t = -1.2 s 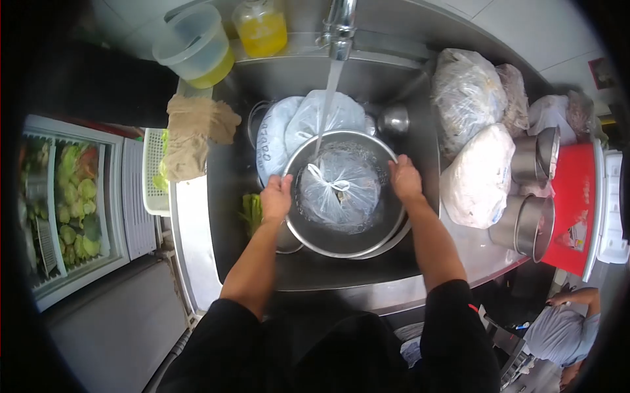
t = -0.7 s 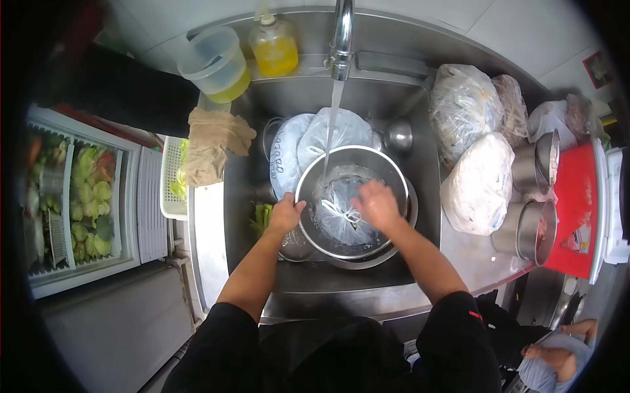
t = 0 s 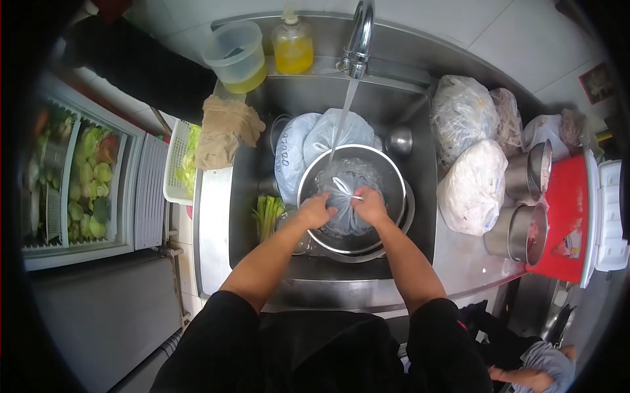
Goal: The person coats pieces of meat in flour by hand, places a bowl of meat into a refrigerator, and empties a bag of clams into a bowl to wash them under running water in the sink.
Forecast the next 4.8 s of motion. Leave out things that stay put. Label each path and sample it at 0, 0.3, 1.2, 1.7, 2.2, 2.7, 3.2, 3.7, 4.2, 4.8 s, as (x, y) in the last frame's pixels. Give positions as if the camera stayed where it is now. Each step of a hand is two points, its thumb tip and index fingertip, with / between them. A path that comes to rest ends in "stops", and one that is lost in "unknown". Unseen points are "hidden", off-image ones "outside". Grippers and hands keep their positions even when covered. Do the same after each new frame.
translucent plastic bag: (346, 201) (345, 202) (349, 210) (350, 211) (351, 213) (357, 195) (374, 196) (366, 200) (374, 200) (389, 211)
bunch of clams: hidden hidden (348, 211) (349, 196) (352, 186) (353, 178) (351, 224) stops
left hand: (336, 211)/(328, 194) (336, 228)/(332, 216) (337, 179)/(335, 176) (340, 200)/(319, 192) (337, 193)/(327, 198) (348, 202)/(336, 185) (370, 191)/(370, 164) (352, 173)/(349, 156) (370, 170)/(356, 149) (384, 205)/(383, 178)
right hand: (353, 201)/(357, 195) (355, 208)/(362, 201) (366, 210)/(364, 219) (369, 233)/(379, 200) (371, 206)/(374, 204) (360, 207)/(375, 198) (384, 194)/(386, 182) (398, 184)/(399, 183) (408, 183)/(408, 178) (399, 191)/(398, 175)

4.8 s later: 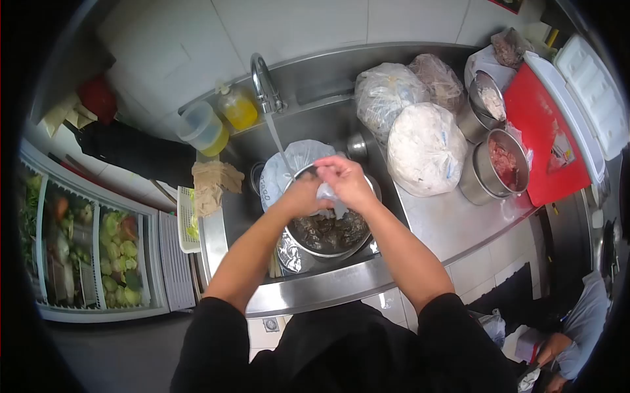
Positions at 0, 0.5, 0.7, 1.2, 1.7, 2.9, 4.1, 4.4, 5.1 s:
translucent plastic bag: (330, 196) (317, 175) (311, 175) (345, 197) (476, 381) (431, 375) hidden hidden hidden
bunch of clams: (329, 227) (329, 227) (329, 227) (329, 227) (329, 227) hidden (323, 209) stops
left hand: (327, 193)/(321, 174) (306, 170)/(306, 160) (300, 176)/(301, 165) (339, 191)/(352, 185) (457, 365)/(461, 352) (365, 329)/(364, 313) (303, 197)/(298, 213) (314, 195)/(318, 201) (318, 195)/(322, 204)
right hand: (323, 174)/(320, 164) (329, 186)/(327, 182) (329, 184)/(329, 180) (343, 210)/(355, 199) (466, 385)/(480, 385) (419, 377)/(419, 379) (334, 192)/(360, 199) (329, 195)/(330, 196) (324, 200)/(338, 196)

